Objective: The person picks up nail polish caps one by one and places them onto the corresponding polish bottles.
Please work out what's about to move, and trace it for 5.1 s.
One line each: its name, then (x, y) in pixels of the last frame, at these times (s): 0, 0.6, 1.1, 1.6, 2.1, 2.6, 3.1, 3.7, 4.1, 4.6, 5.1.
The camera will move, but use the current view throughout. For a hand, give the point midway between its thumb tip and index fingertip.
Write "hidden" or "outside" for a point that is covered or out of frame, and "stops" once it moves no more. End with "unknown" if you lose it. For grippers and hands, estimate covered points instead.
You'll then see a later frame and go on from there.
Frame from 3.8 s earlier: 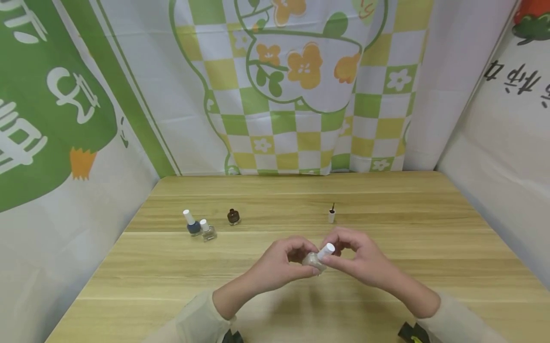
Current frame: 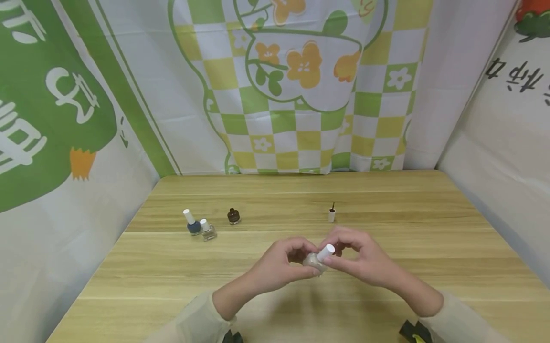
clear nail polish bottle: (314, 262) (315, 262) (313, 261) (312, 260) (303, 254) (283, 248) (270, 241) (274, 244) (278, 246) stops
white cap of the clear polish: (326, 252) (328, 251) (326, 251) (324, 249) (311, 243) (286, 237) (271, 231) (274, 235) stops
left hand: (312, 262) (313, 262) (312, 261) (310, 259) (299, 252) (278, 246) (265, 240) (268, 242) (271, 244) (272, 245) (266, 241)
right hand: (313, 254) (317, 253) (316, 253) (315, 251) (324, 238) (333, 221) (338, 212) (329, 213) (325, 213) stops

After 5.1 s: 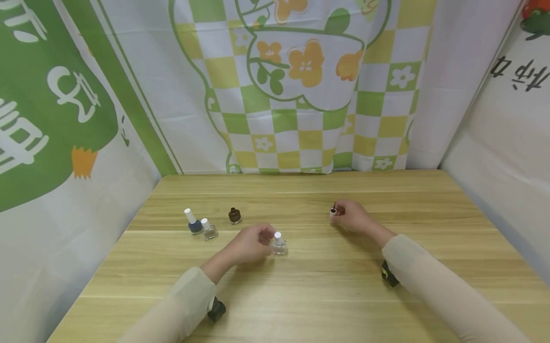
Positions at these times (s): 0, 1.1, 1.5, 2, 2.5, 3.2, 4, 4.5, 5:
dark red nail polish bottle: (235, 216) (235, 216) (238, 214) (237, 214) (239, 212) (247, 206) (268, 217) (281, 227) (287, 234)
left hand: (267, 241) (232, 202) (230, 206) (229, 209) (233, 214) (245, 208) (265, 218) (277, 229) (283, 236)
right hand: (325, 216) (323, 218) (324, 218) (323, 218) (324, 218) (321, 211) (319, 215) (324, 220) (327, 230)

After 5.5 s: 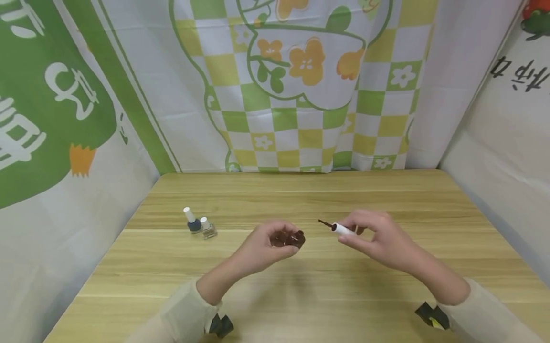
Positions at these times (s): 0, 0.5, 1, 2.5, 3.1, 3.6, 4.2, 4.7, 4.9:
dark red nail polish bottle: (296, 239) (301, 243) (304, 245) (310, 253) (311, 255) stops
white brush cap of the dark red polish: (343, 231) (345, 236) (345, 240) (336, 243) (331, 245) stops
left hand: (291, 241) (297, 244) (300, 247) (307, 255) (309, 257) stops
right hand: (329, 234) (330, 239) (330, 243) (321, 246) (316, 249) (317, 245) stops

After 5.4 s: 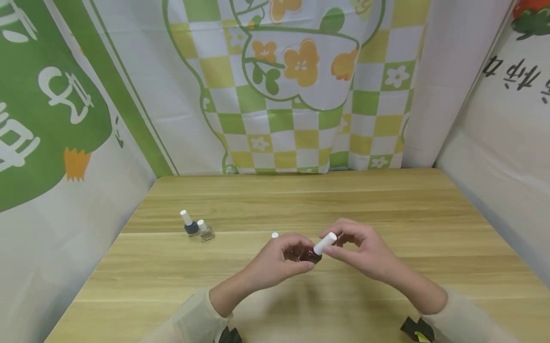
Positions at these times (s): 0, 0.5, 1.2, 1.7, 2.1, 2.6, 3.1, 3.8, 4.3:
dark red nail polish bottle: (311, 255) (313, 256) (316, 258) (317, 258) (317, 257) (317, 255) (322, 248) (326, 243) (327, 244)
white brush cap of the dark red polish: (325, 243) (326, 244) (329, 244) (328, 243) (329, 243) (328, 241) (333, 235) (332, 231) (333, 237)
left hand: (308, 256) (309, 258) (313, 258) (313, 258) (312, 257) (313, 256) (319, 248) (322, 242) (324, 247)
right hand: (315, 243) (315, 243) (317, 241) (318, 243) (320, 244) (316, 242) (321, 236) (321, 231) (322, 237)

